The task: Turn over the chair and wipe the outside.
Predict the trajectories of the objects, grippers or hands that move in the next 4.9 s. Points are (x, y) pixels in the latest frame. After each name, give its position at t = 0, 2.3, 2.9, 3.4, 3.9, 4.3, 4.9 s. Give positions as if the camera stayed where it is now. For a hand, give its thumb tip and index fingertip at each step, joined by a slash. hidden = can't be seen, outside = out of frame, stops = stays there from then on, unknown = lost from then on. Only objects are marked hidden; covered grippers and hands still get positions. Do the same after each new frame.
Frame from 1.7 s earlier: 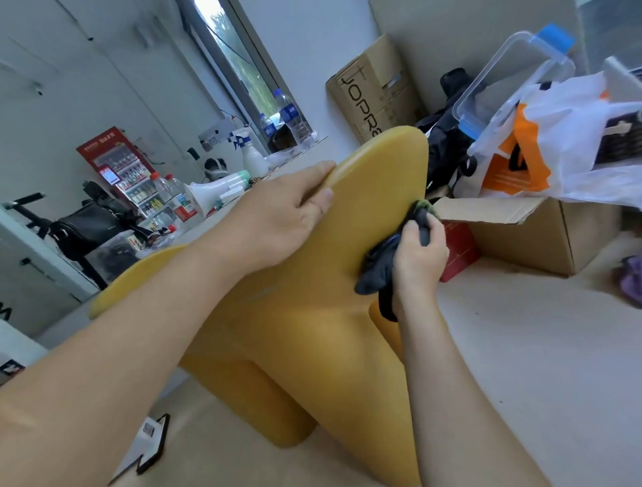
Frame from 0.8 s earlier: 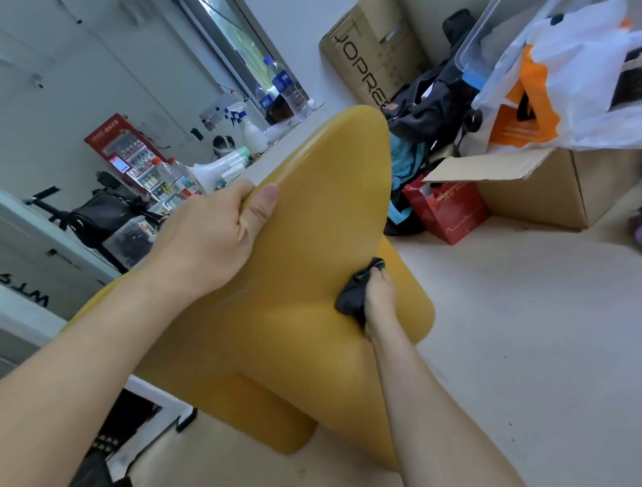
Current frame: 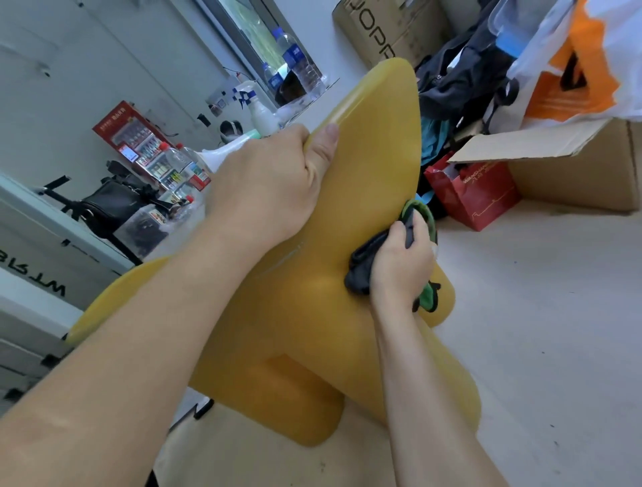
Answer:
yellow plastic chair: (296, 291) (204, 332) stops
dark grey and green cloth: (381, 256) (470, 392) (350, 394) (394, 341) (383, 406) (346, 371) (356, 355)
left hand: (338, 117)/(307, 167) outside/(461, 444) (330, 356)/(324, 311) (347, 353)/(326, 298) (322, 407)/(329, 344) (289, 331)/(281, 310) (344, 327)/(299, 289)
right hand: (403, 224)/(407, 208) (429, 129)/(422, 182) (362, 359)/(362, 328) (377, 235)/(395, 248) (367, 272)/(400, 297) (360, 385)/(351, 364) (311, 273)/(354, 256)

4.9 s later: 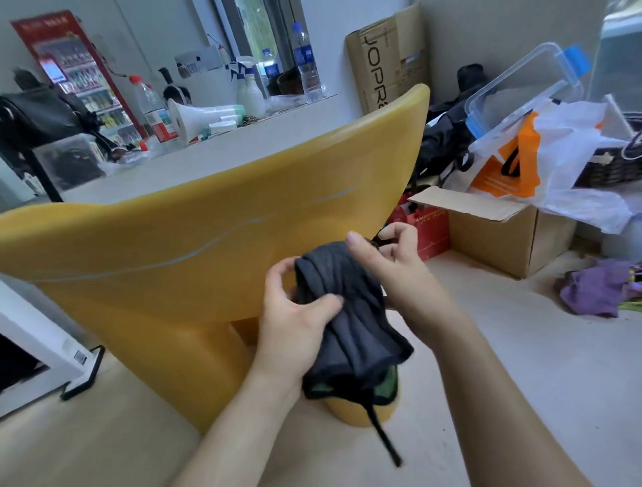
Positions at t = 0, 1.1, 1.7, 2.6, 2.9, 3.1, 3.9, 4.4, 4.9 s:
yellow plastic chair: (226, 256) (317, 234) (323, 228) (320, 239) (310, 232) (290, 230) (274, 275) (250, 311) (257, 299)
dark grey and green cloth: (351, 321) (408, 176) (383, 177) (363, 226) (361, 217) (343, 190) (337, 216) (311, 227) (323, 206)
left hand: (346, 294)/(307, 254) (381, 114)/(335, 160) (391, 118)/(364, 141) (360, 122)/(364, 103) (353, 123)/(364, 102) (352, 120)/(364, 104) (300, 139)/(266, 179) (284, 146)/(304, 154) (298, 155)/(308, 150)
right hand: (340, 236)/(364, 238) (417, 148)/(434, 130) (379, 152)/(405, 131) (382, 177)/(386, 170) (380, 170)/(385, 159) (344, 164)/(362, 140) (326, 193)/(347, 170) (305, 198)/(329, 174) (317, 185)/(342, 163)

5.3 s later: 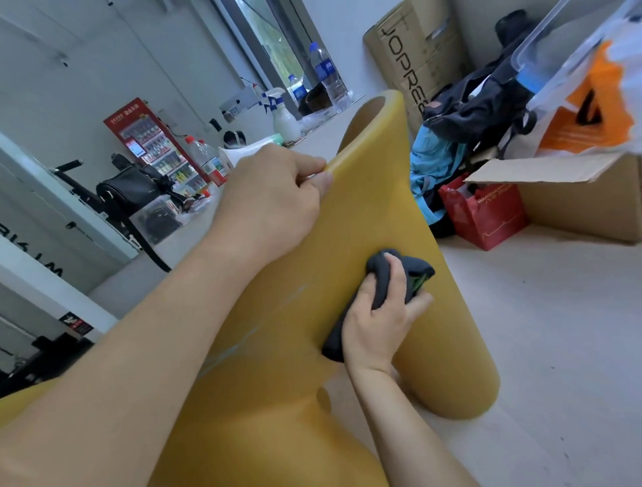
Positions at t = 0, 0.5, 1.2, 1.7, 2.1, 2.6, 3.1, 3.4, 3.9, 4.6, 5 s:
yellow plastic chair: (316, 306) (342, 292) (327, 309) (316, 298) (319, 283) (333, 266) (289, 293) (308, 293) (307, 297) (297, 295) (307, 299)
dark grey and green cloth: (379, 286) (400, 294) (379, 176) (372, 172) (390, 171) (397, 168) (333, 174) (389, 268) (389, 295) (376, 209) (404, 265)
left hand: (331, 173)/(334, 189) (368, 128)/(354, 154) (352, 130)/(375, 134) (329, 151)/(366, 146) (336, 143)/(355, 130) (351, 139)/(379, 145) (316, 181)/(342, 186) (335, 173)/(341, 173) (340, 161)/(353, 177) (323, 184)/(352, 164) (310, 180)/(330, 162)
right hand: (369, 272)/(386, 249) (387, 290)/(400, 264) (359, 172)/(361, 142) (347, 172)/(349, 141) (384, 162)/(418, 133) (399, 150)/(410, 126) (311, 196)/(322, 158) (397, 248)/(407, 235) (408, 279)/(417, 271) (361, 204)/(383, 179) (416, 253)/(424, 243)

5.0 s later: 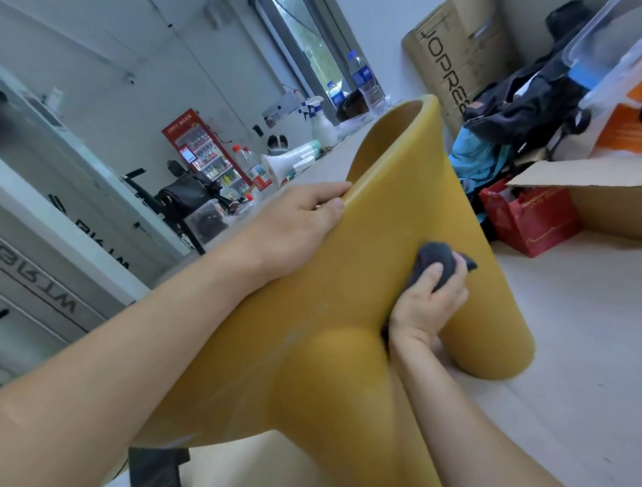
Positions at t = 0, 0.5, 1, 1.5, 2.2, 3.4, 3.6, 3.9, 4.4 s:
yellow plastic chair: (336, 296) (319, 301) (316, 322) (311, 307) (331, 308) (247, 410) (250, 395) (204, 418) (152, 444)
dark grey and green cloth: (431, 269) (389, 211) (340, 191) (360, 176) (400, 213) (325, 290) (378, 225) (337, 299) (248, 459)
left hand: (341, 192)/(359, 175) (319, 222)/(326, 258) (305, 227)/(294, 265) (353, 205)/(352, 230) (321, 215)/(309, 271) (249, 291)/(211, 359) (206, 299)/(212, 360) unknown
right hand: (443, 259)/(453, 249) (382, 219)/(398, 189) (328, 206)/(337, 166) (357, 182)/(364, 148) (400, 216)/(415, 190) (314, 290)/(341, 249) (384, 215)/(405, 188) unknown

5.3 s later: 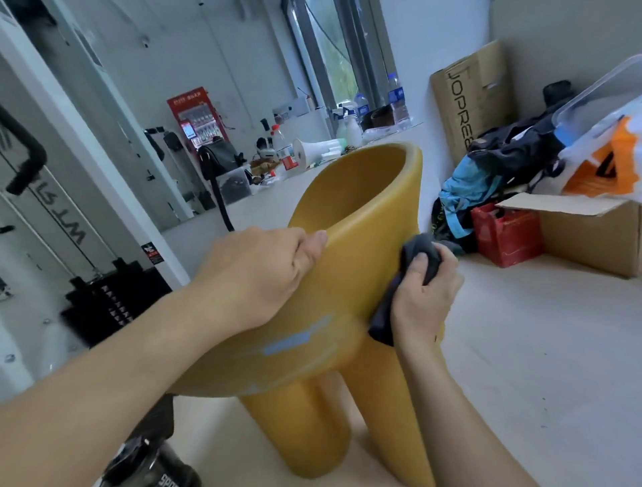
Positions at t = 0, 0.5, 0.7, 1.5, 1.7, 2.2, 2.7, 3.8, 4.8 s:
yellow plastic chair: (331, 296) (318, 304) (308, 305) (271, 325) (269, 333) (304, 355) (314, 333) (328, 300) (345, 328)
dark grey and green cloth: (411, 271) (399, 277) (375, 258) (323, 263) (328, 269) (376, 233) (423, 216) (530, 342) (418, 297)
left hand: (329, 230)/(294, 272) (354, 224)/(366, 222) (336, 254)/(362, 205) (258, 293)/(273, 264) (251, 301)/(262, 265) (350, 223)/(341, 244) (384, 194)/(385, 219) (395, 326)/(414, 305) (384, 192)/(377, 201)
right hand: (421, 252)/(429, 239) (395, 269)/(408, 255) (361, 267)/(380, 245) (299, 277)/(309, 249) (309, 282)/(319, 255) (369, 238)/(378, 205) (407, 213)/(419, 178) (506, 309)/(462, 267) (396, 223)/(396, 204)

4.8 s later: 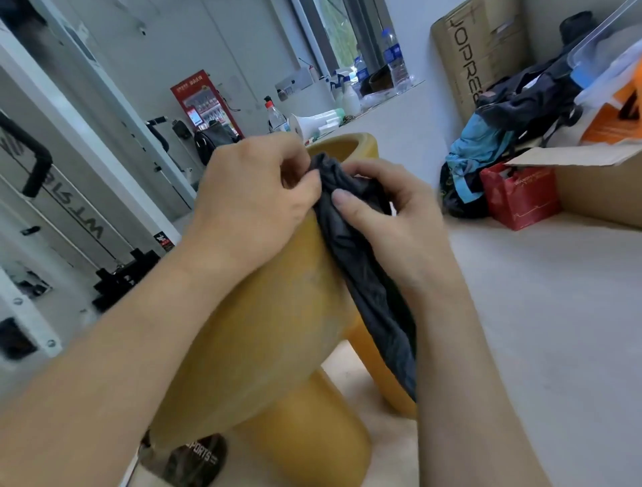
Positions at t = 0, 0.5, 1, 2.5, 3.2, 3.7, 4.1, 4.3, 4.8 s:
yellow plastic chair: (296, 301) (275, 297) (299, 281) (331, 264) (350, 270) (345, 283) (351, 279) (358, 281) (351, 282)
dark grey and green cloth: (366, 266) (326, 278) (371, 261) (446, 274) (445, 288) (416, 245) (454, 318) (384, 356) (472, 313)
left hand: (322, 162)/(317, 173) (285, 218)/(300, 213) (320, 181)/(329, 205) (383, 145)/(378, 179) (370, 173)/(374, 150) (398, 187)/(385, 137) (385, 184)/(385, 144) (387, 184)/(389, 146) (397, 176)/(393, 139)
right hand: (340, 194)/(339, 174) (308, 228)/(313, 212) (374, 210)/(371, 202) (414, 150)/(421, 118) (426, 195)/(410, 186) (426, 228)/(399, 227) (407, 274)/(386, 274) (383, 312)/(364, 311) (431, 230)/(423, 224)

